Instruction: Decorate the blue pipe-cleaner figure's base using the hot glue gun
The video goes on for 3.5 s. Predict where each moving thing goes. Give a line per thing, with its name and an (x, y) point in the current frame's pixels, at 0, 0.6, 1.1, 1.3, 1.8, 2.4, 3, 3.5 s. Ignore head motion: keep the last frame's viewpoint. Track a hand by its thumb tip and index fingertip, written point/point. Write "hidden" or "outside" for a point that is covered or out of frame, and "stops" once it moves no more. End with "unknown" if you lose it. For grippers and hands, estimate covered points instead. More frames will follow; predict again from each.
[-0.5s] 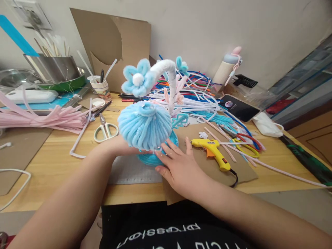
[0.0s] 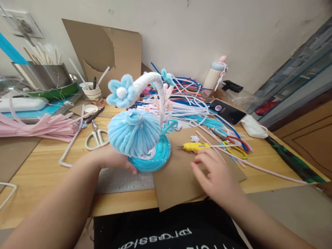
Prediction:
yellow hot glue gun: (200, 147) (204, 153) (209, 157) (209, 157) (209, 157) (209, 157) (202, 154) (207, 151)
blue pipe-cleaner lamp figure: (140, 130) (140, 129) (140, 128) (141, 127) (150, 132) (151, 130) (152, 126) (152, 127)
left hand: (137, 171)/(142, 149) (144, 174)/(145, 143) (144, 177)/(146, 141) (145, 175)/(146, 141) (153, 178)/(142, 150) (134, 163)/(130, 143) (139, 166)/(140, 152) (157, 167)/(160, 154)
right hand: (195, 164)/(195, 167) (210, 163)/(210, 156) (174, 187)/(167, 161) (175, 181)/(167, 154) (179, 157)/(175, 139) (178, 172)/(170, 149) (209, 160)/(212, 164) (206, 159)/(206, 156)

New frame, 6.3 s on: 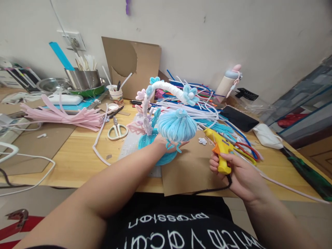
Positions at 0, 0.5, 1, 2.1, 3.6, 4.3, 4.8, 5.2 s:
yellow hot glue gun: (221, 145) (223, 146) (229, 151) (166, 150) (175, 163) (171, 164) (177, 165) (182, 164)
right hand: (218, 155)/(215, 153) (220, 157)/(218, 154) (222, 151)/(217, 157) (164, 154)/(169, 154) (174, 166)/(177, 166) (169, 169)/(172, 168) (174, 170)/(178, 170) (179, 170)/(183, 173)

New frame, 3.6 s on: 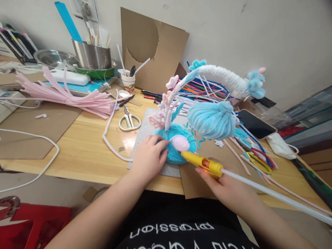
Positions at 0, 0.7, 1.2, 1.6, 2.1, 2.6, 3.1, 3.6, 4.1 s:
yellow hot glue gun: (205, 164) (200, 165) (204, 167) (209, 167) (214, 165) (215, 153) (215, 152) (216, 162) (212, 165)
right hand: (199, 167)/(200, 167) (195, 169)/(196, 169) (198, 171)/(201, 172) (203, 171)/(206, 175) (208, 169)/(206, 170) (210, 155)/(205, 151) (209, 155)/(203, 151) (210, 165)/(204, 160) (206, 169)/(200, 169)

